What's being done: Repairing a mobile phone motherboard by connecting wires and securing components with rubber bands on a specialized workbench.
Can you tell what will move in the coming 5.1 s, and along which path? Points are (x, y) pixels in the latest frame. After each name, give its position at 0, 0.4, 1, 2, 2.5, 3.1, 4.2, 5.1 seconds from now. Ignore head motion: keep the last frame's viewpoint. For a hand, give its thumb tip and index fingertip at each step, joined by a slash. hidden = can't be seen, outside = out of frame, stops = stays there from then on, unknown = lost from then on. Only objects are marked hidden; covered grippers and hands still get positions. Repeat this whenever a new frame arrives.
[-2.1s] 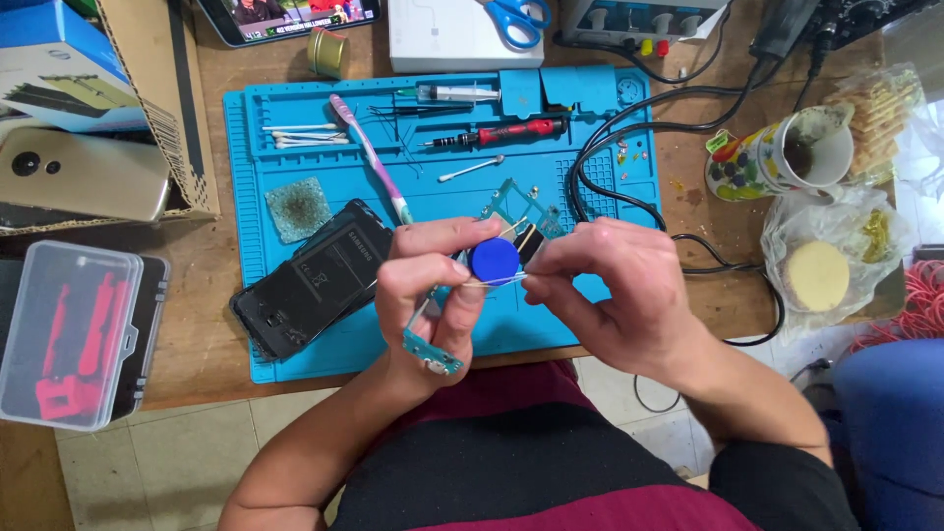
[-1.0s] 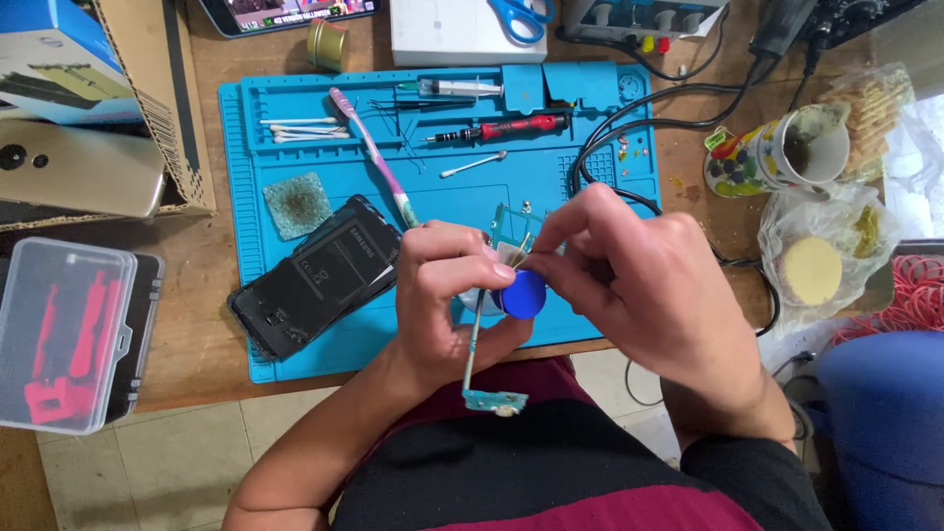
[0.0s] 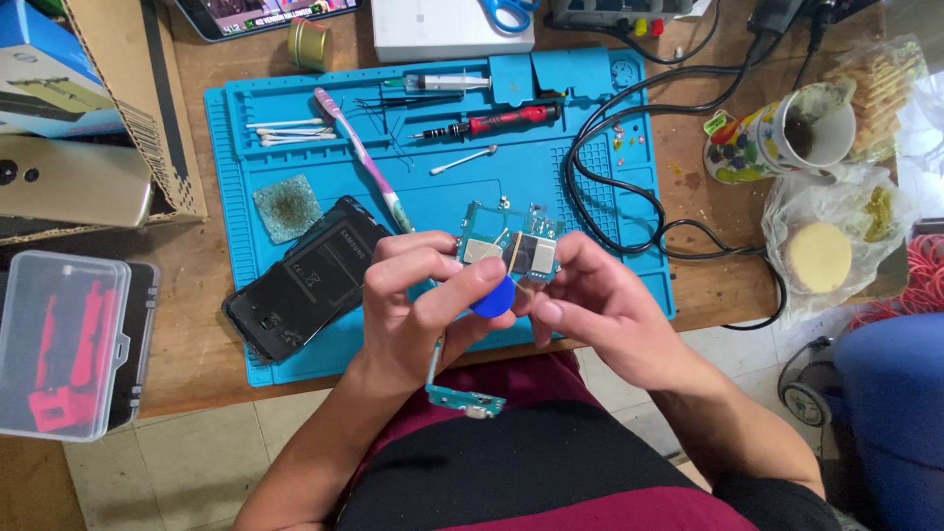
clear plastic bottle with blue cap: (491, 298) (492, 284) hidden (472, 276) (479, 283) (479, 275) (471, 265) (492, 264)
teal phone motherboard: (509, 246) (511, 235) (499, 224) (519, 275) (532, 296) (531, 267) (528, 239) (556, 267)
tan rubber band: (515, 254) (517, 279) hidden (490, 274) (463, 261) (517, 261) (517, 243) (550, 258)
left hand: (505, 311)/(494, 268) (507, 302)/(499, 255) (505, 289)/(486, 243) (465, 285)/(488, 246) (465, 297)/(454, 243) (440, 278)/(439, 263) (436, 250)/(428, 241) (512, 306)/(483, 204)
right hand: (541, 312)/(535, 280) (524, 337)/(518, 314) (497, 323)/(522, 323) (509, 281)/(520, 241) (465, 237)/(488, 219) (615, 331)/(582, 165) (470, 314)/(493, 212) (506, 295)/(534, 202)

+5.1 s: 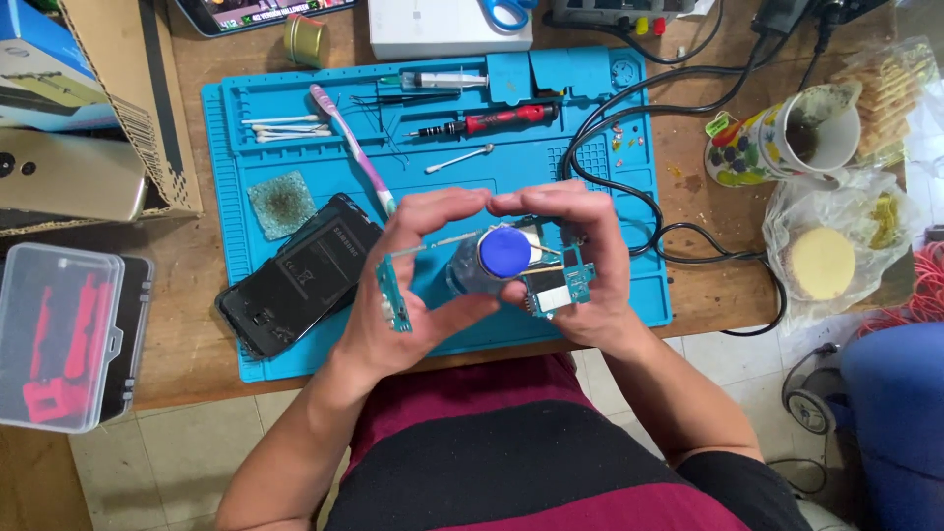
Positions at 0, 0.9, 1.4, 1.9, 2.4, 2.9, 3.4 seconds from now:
clear plastic bottle with blue cap: (484, 264) (470, 223) (478, 229) (478, 238) (470, 221) stops
teal phone motherboard: (549, 268) (521, 238) (537, 230) (532, 248) (527, 232) (538, 219) (527, 222)
tan rubber band: (543, 260) (513, 230) (527, 225) (524, 243) (518, 227) (528, 213) (519, 218)
left hand: (502, 307)/(475, 203) (485, 269)/(452, 176) (488, 263)/(442, 190) (482, 271)/(447, 189) (482, 250)/(415, 140) (476, 249)/(455, 187) (474, 249)/(457, 184)
right hand: (498, 296)/(528, 202) (492, 291)/(568, 163) (547, 273)/(570, 165) (502, 282)/(517, 170) (511, 311)/(525, 172) (518, 285)/(530, 159) (486, 281)/(521, 174)

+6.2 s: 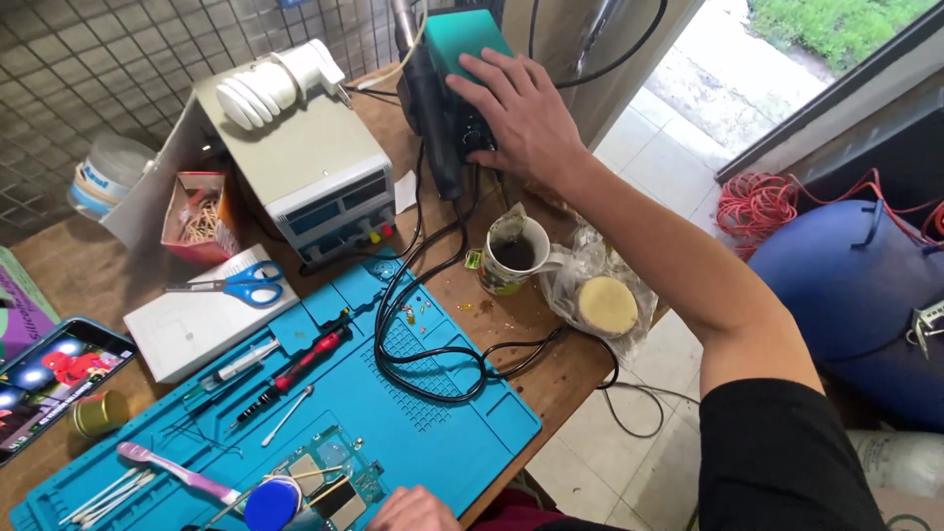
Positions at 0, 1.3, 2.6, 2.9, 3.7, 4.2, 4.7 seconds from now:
left hand: (376, 530)/outside (370, 524)/outside outside outside outside outside outside

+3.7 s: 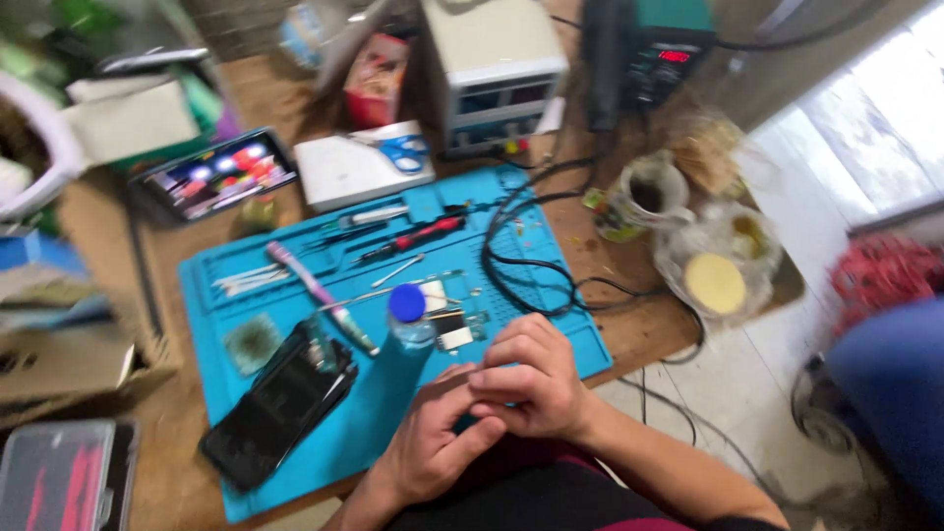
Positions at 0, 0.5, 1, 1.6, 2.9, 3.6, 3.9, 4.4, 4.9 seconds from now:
clear plastic bottle with blue cap: (411, 324) (411, 324) (411, 324) (411, 324) (401, 323) (415, 286) (419, 261) (437, 277) (430, 259)
teal phone motherboard: (448, 311) (448, 311) (448, 311) (448, 311) (449, 312) (470, 247) (488, 134) (510, 133) (477, 231)
tan rubber band: (441, 307) (441, 307) (441, 307) (441, 307) (439, 309) (447, 241) (389, 120) (391, 114) (465, 226)
left hand: (502, 421)/(516, 395) (521, 422)/(524, 414) (518, 418)/(518, 414) (512, 426)/(518, 412) (437, 423)/(441, 415) (443, 422)/(448, 418) (449, 425)/(455, 422) (456, 423)/(460, 419) (456, 419)/(462, 418)
right hand: (478, 410)/(473, 379) (490, 397)/(480, 371) (489, 390)/(475, 366) (475, 415)/(473, 368) (424, 360)/(416, 286) (432, 338)/(415, 277) (467, 340)/(420, 240) (496, 368)/(435, 256) (446, 302)/(435, 245)

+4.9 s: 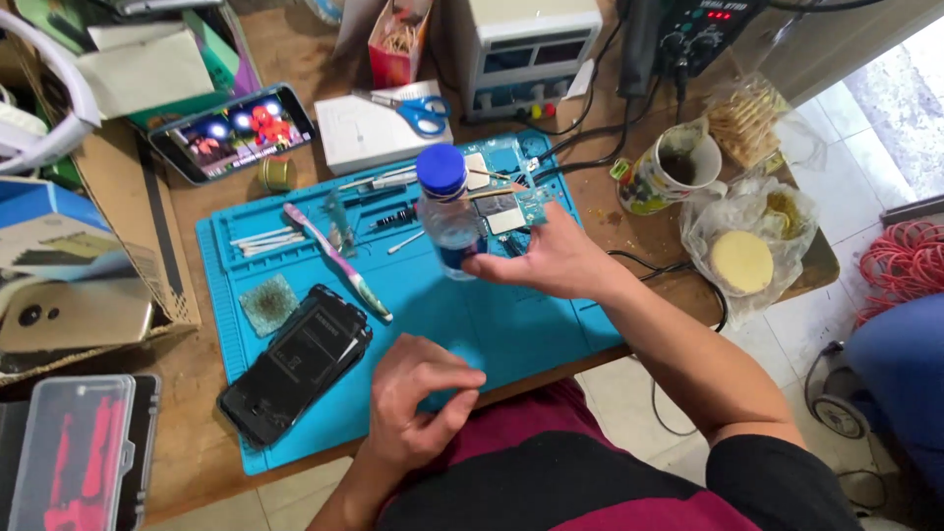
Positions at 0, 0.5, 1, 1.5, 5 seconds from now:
clear plastic bottle with blue cap: (451, 221) (450, 259) (456, 272) (455, 278) hidden
teal phone motherboard: (500, 195) (491, 247) (501, 264) (500, 263) hidden
tan rubber band: (488, 187) (483, 243) (496, 257) (496, 255) hidden
left hand: (473, 383)/(478, 383) (483, 367)/(486, 363) (502, 353)/(504, 344) (501, 344)/(502, 338) unknown
right hand: (465, 267)/(455, 209) (465, 295)/(456, 253) (473, 288)/(461, 245) (472, 289)/(460, 229) unknown

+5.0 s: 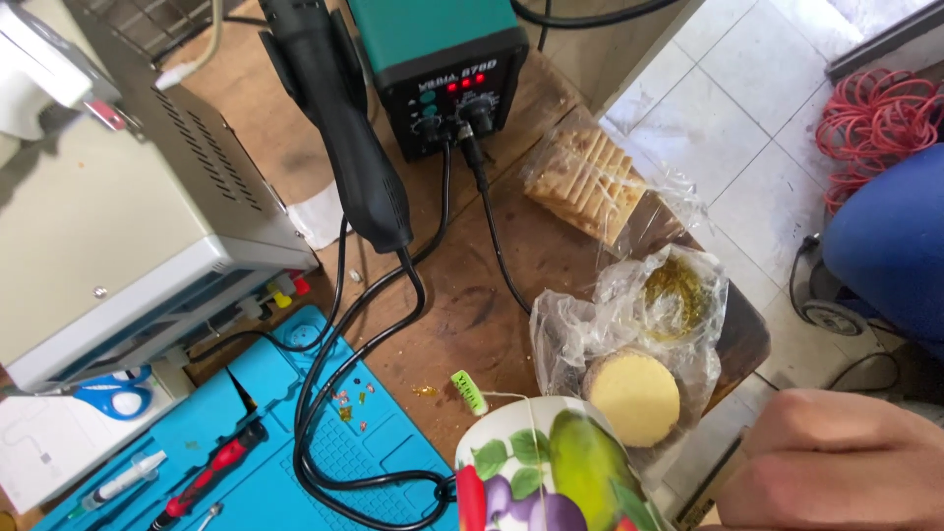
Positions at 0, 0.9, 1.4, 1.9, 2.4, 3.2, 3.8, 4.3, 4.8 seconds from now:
fruit-patterned mug with tea bag: hidden hidden (536, 507) (488, 408) (457, 396) (469, 380) (466, 390) stops

